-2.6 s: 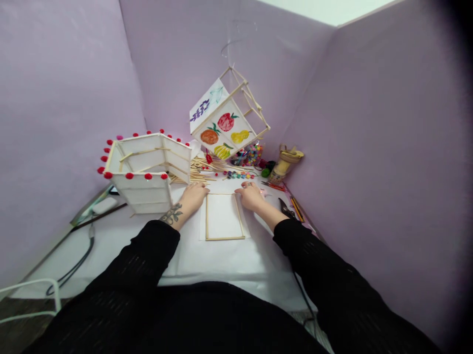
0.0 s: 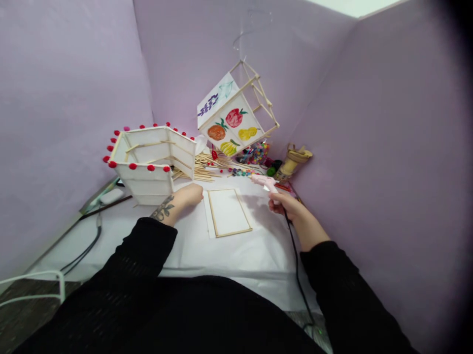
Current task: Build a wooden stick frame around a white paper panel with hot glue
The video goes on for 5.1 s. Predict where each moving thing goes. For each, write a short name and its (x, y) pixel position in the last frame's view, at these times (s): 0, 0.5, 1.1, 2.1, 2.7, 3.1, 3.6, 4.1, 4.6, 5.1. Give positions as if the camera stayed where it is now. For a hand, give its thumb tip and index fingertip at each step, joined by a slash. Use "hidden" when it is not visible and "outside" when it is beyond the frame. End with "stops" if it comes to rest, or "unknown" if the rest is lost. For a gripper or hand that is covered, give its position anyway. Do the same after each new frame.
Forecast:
pink hot glue gun: (267, 184) (247, 209) (239, 229) (238, 230) (239, 230) (240, 230) (240, 230) (235, 223) (236, 220) (241, 221)
left hand: (202, 197)/(199, 199) (214, 216)/(209, 212) stops
right hand: (267, 197)/(268, 196) (253, 219)/(248, 221) (238, 245)/(243, 245) (238, 244)/(243, 248) (239, 244)/(244, 248) (240, 244)/(247, 249) (241, 244)/(247, 247) (242, 237)/(244, 237) (244, 234)/(246, 234) (250, 233)/(251, 232)

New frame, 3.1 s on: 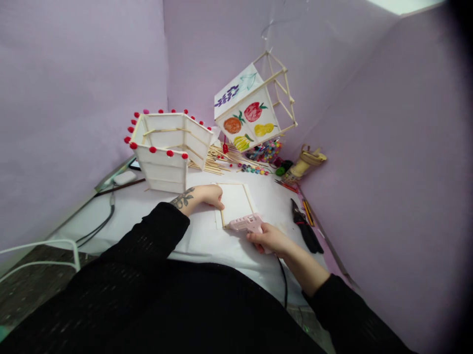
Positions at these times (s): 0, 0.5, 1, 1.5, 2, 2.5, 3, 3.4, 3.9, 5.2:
pink hot glue gun: (248, 223) (248, 223) (244, 215) (245, 214) (250, 214) (279, 206) (291, 213) (288, 205) (282, 197) (285, 192)
white paper panel with wooden stick frame: (237, 205) (237, 205) (236, 204) (236, 204) (236, 205) (237, 205) (237, 197) (241, 193) (235, 193) (237, 195)
left hand: (222, 210)/(217, 206) (222, 210)/(217, 206) (223, 210)/(216, 206) (223, 209)/(216, 206) (222, 210)/(216, 206) (223, 208)/(218, 205) (232, 211)/(232, 211) (231, 188)/(235, 188) (209, 183)/(212, 178) (218, 201)/(219, 194)
right hand: (246, 236)/(253, 242) (247, 236)/(253, 241) (249, 230)/(251, 230) (252, 227)/(253, 227) (258, 227)/(258, 227) (278, 220)/(278, 221) (284, 221)/(281, 223) (285, 205)/(278, 208) (280, 190)/(271, 197) (283, 191)/(278, 196)

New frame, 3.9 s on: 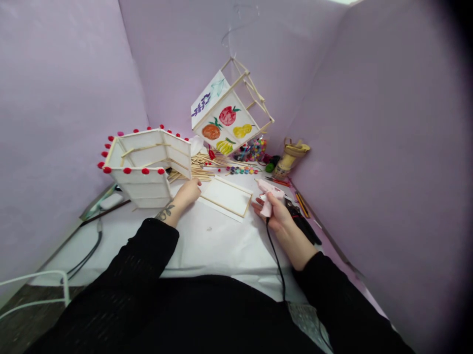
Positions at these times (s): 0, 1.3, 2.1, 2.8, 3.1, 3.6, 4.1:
pink hot glue gun: (270, 195) (272, 190) (220, 210) stops
left hand: (197, 193)/(201, 187) (208, 209)/(209, 202) (200, 196)/(201, 196) stops
right hand: (266, 188)/(260, 197) (270, 189)/(267, 194) (215, 218)/(221, 224) (215, 216)/(221, 225) (215, 216)/(221, 225) (215, 217)/(221, 226) (215, 219)/(221, 229)

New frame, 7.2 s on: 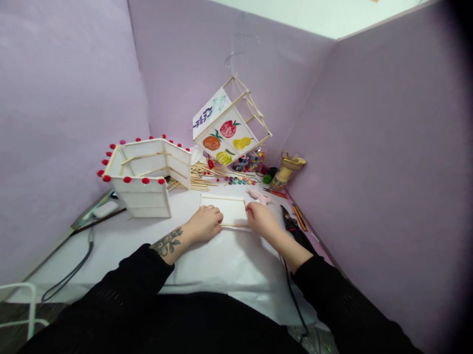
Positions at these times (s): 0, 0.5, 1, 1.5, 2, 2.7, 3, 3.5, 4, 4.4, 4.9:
pink hot glue gun: (259, 197) (259, 197) (259, 198) (223, 219) (220, 220) (220, 220) (222, 220) (227, 221) (233, 221) (238, 222) (248, 224)
left hand: (222, 226)/(221, 224) (197, 204)/(201, 205) (198, 208)/(199, 209) stops

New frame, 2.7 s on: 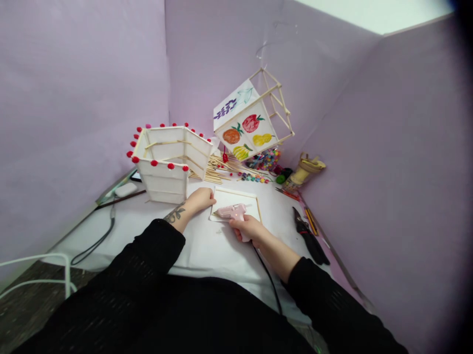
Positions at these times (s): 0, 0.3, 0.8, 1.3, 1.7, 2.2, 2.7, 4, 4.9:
pink hot glue gun: (234, 212) (236, 213) (241, 214) (247, 215) (252, 217) (261, 220) hidden (287, 226) (292, 219)
right hand: (229, 223)/(235, 230) (232, 223)/(237, 230) (234, 224)/(241, 229) (241, 225)/(248, 232) (246, 226)/(253, 234) (255, 227)/(263, 238) unknown

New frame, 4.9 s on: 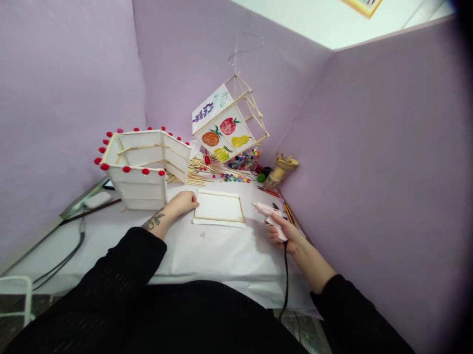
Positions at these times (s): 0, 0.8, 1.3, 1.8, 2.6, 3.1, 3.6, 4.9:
pink hot glue gun: (271, 215) (257, 209) (258, 208) (260, 207) (272, 195) (263, 191) hidden (250, 191)
right hand: (269, 214)/(267, 223) (253, 208)/(252, 213) (255, 209)/(256, 213) (257, 209)/(259, 213) (276, 196)/(271, 207) (266, 190)/(261, 196) unknown

